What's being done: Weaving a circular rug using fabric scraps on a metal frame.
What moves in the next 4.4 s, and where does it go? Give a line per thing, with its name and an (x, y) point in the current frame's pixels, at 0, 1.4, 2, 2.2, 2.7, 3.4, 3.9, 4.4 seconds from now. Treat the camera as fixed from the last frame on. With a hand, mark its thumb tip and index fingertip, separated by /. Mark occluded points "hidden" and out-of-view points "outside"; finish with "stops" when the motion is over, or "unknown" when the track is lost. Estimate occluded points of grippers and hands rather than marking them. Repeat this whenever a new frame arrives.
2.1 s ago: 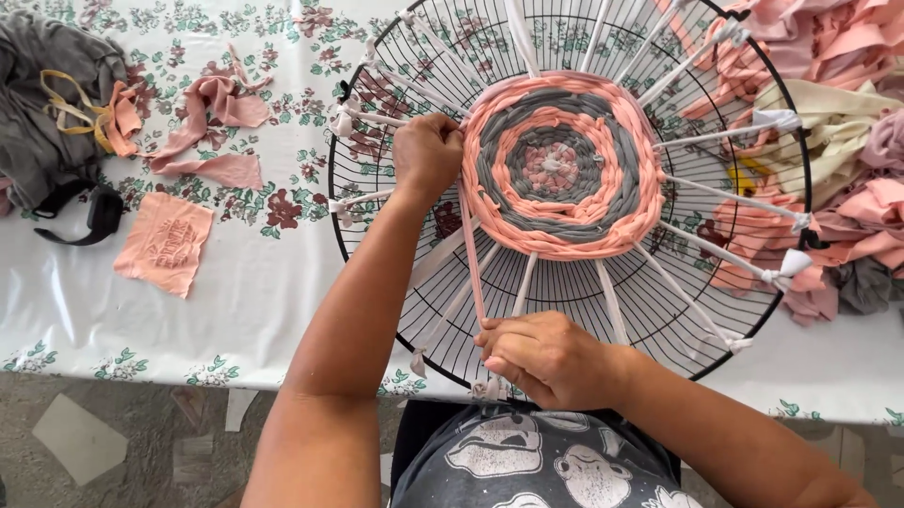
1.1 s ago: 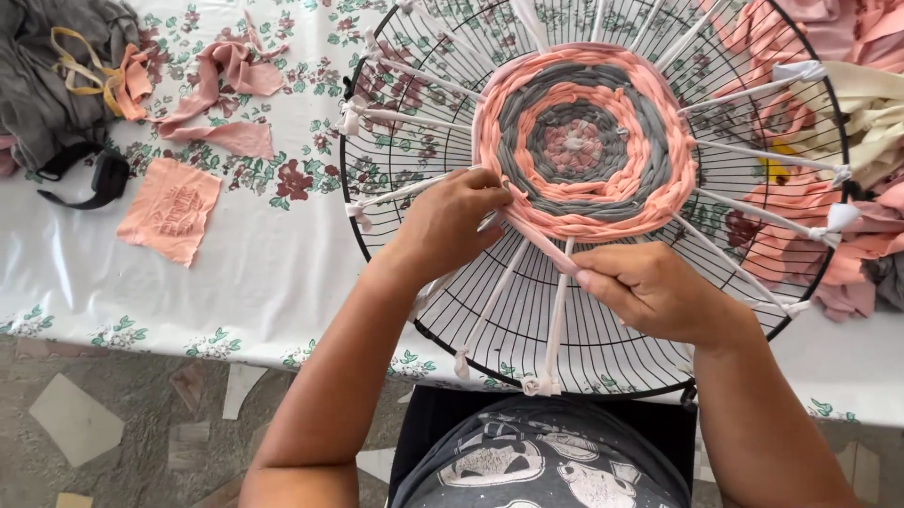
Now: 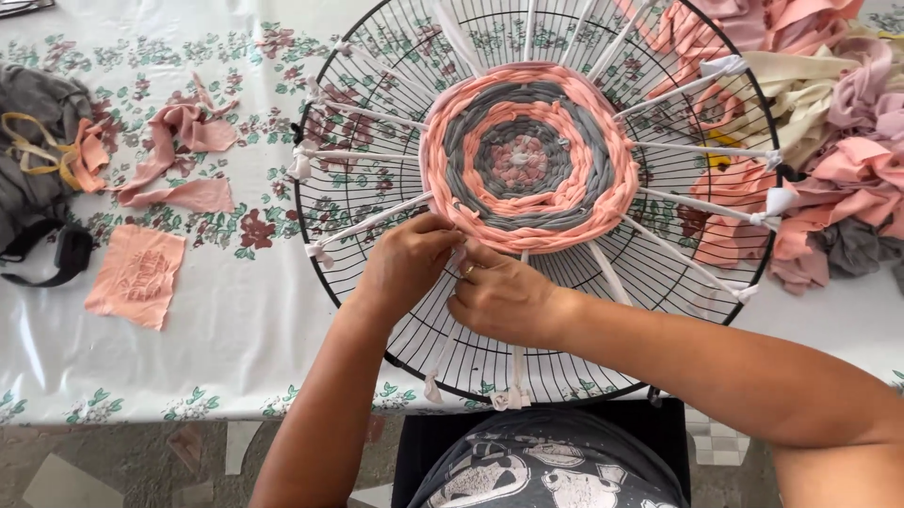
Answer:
long pink fabric weaving strip: (460, 254) (593, 251) (623, 228) (624, 243) (645, 254) (550, 284) (554, 269) (656, 207)
left hand: (452, 245)/(461, 242) (509, 259)/(519, 237) (513, 258)/(517, 246) (490, 270)/(512, 226) (480, 266)/(508, 236) (511, 264)/(523, 258) (513, 271)/(522, 272) (514, 276)/(531, 258)
right hand: (462, 283)/(460, 297) (650, 260)/(645, 259) (700, 214)/(704, 209) (721, 243)/(710, 227) (765, 257)/(755, 247) (580, 289)/(578, 278) (585, 278)/(577, 265) (738, 163)/(724, 172)

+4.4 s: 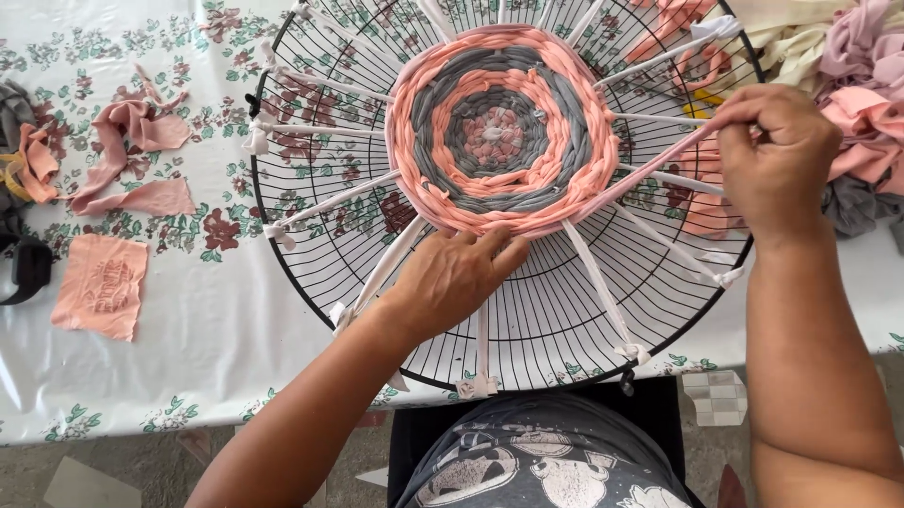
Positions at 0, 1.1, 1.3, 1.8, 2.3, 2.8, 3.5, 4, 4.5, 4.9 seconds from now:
long pink fabric weaving strip: (643, 172) (623, 199) (625, 192) (626, 179) (665, 142) (637, 163) (612, 181) (626, 175) (632, 151) (625, 163)
left hand: (497, 259)/(513, 238) (582, 238)/(598, 206) (574, 234)/(599, 210) (573, 231)/(610, 190) (581, 238)/(590, 226) (566, 247)/(570, 249) (566, 223)/(569, 203) (559, 233)/(552, 220) (625, 165)/(631, 155) (617, 181)/(615, 172)
right hand: (729, 115)/(714, 127) (639, 192)/(641, 183) (638, 175)/(649, 164) (643, 170)/(631, 156) (710, 81)/(711, 80) (656, 124)/(655, 117) (631, 152)/(635, 150) (656, 122)/(669, 117) (642, 150)/(649, 137) (634, 177)/(638, 146)

